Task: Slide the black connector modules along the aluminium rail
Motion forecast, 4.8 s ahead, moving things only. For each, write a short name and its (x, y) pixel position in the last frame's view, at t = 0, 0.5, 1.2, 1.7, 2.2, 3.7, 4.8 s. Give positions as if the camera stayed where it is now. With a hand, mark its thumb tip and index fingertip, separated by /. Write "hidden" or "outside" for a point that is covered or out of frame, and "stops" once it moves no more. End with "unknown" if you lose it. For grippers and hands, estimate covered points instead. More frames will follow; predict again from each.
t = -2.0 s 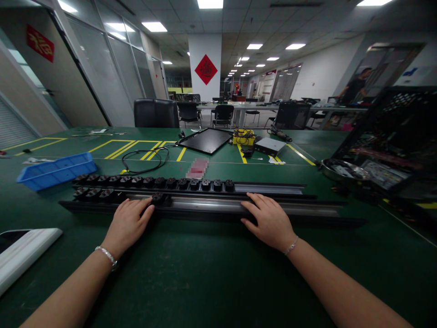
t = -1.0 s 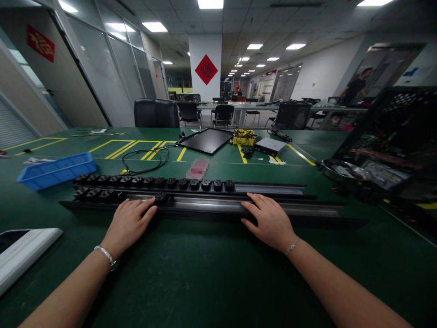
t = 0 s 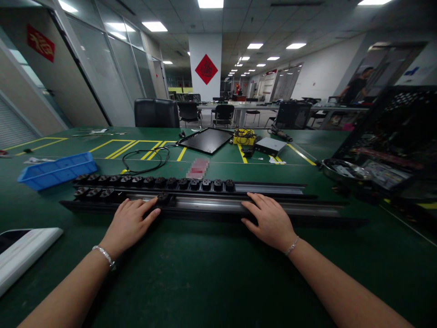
black socket module: (165, 199) (165, 199) (166, 198) (169, 199) (170, 199) (172, 199) (175, 199)
left hand: (158, 210)/(156, 199) (159, 212)/(157, 199) (159, 211)/(158, 199) (163, 213)/(162, 199) (164, 213)/(163, 199) (167, 215)/(164, 201) (167, 216)/(167, 203)

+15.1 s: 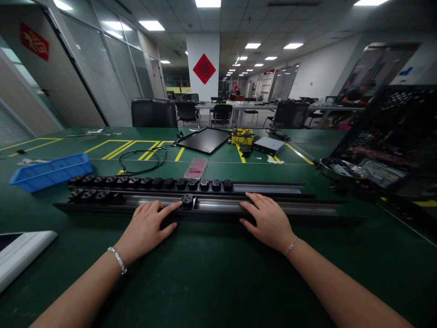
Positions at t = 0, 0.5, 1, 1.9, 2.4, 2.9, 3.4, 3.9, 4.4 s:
black socket module: (188, 200) (188, 200) (188, 200) (191, 200) (193, 200) (195, 201) stops
left hand: (174, 222)/(180, 202) (174, 222)/(179, 202) (180, 220)/(182, 205) (180, 219)/(185, 205) (180, 218)/(187, 204) (181, 218)/(189, 203) (181, 218)/(188, 204) (189, 219)/(190, 207) (188, 218)/(191, 207)

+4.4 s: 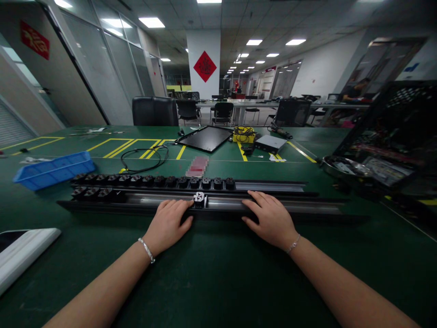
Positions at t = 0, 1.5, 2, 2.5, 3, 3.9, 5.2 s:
black socket module: (199, 199) (206, 199) (207, 199) (209, 200) stops
left hand: (191, 216)/(193, 205) (197, 216)/(199, 206) (197, 215)/(200, 205) (198, 216)/(203, 204) (198, 216)/(204, 203) stops

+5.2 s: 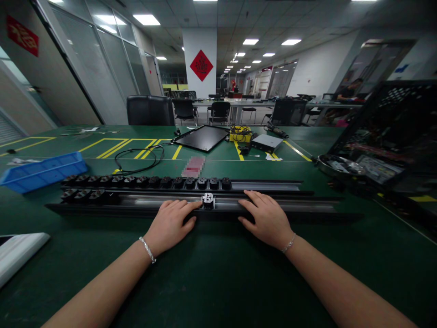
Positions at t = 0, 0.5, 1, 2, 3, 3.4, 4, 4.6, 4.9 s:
right hand: (241, 216)/(240, 201) (241, 217)/(240, 201) (230, 224)/(221, 207) (228, 223)/(217, 206) (229, 222)/(218, 207) stops

